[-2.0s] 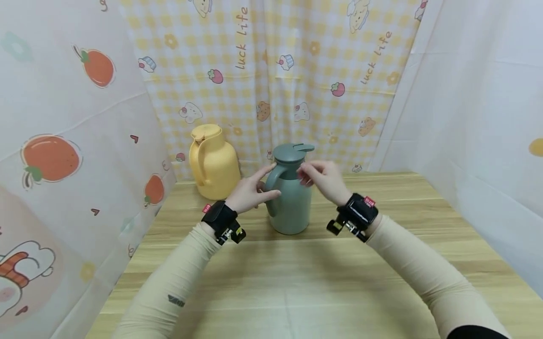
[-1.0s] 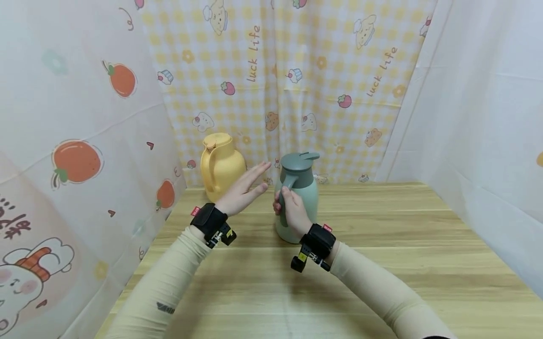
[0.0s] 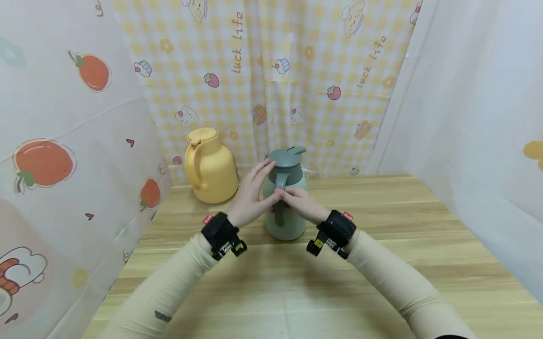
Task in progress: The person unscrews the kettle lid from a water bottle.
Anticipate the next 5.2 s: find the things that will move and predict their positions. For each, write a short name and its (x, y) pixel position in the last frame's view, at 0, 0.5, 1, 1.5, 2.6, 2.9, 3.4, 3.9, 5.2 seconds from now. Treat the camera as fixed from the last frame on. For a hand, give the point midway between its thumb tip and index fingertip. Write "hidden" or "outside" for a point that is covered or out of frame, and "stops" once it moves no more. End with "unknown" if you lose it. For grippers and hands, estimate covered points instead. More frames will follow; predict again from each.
left hand: (275, 178) (285, 199) (280, 201) (278, 202) (279, 203) (279, 203) (279, 203) (278, 201) (294, 166)
right hand: (272, 194) (287, 145) (262, 158) (262, 160) (264, 162) (265, 162) (266, 163) (279, 154) (266, 202)

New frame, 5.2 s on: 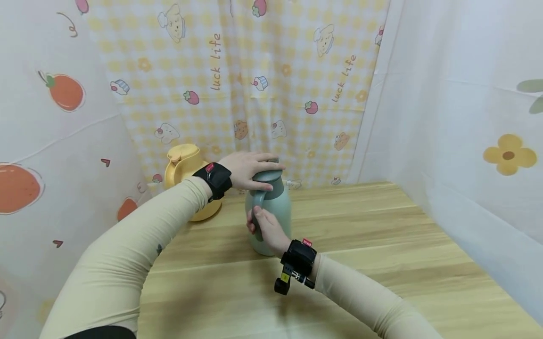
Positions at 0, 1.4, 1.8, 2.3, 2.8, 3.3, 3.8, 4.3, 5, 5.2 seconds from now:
right hand: (249, 215) (251, 213) (257, 215) stops

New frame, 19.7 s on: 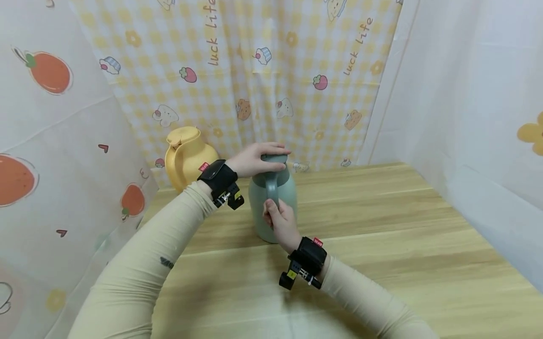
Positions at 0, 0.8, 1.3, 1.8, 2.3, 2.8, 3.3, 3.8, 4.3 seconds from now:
gray-green kettle lid: (274, 157) (274, 156) (275, 156) (275, 156) (268, 159) (268, 159) (266, 160) (261, 161) (260, 160)
left hand: (283, 160) (285, 155) (286, 154) (286, 154) (262, 140) (252, 194) (275, 200) stops
right hand: (263, 209) (263, 208) (263, 209) (262, 210) (262, 210) (289, 176) (266, 150) (250, 165) (252, 165)

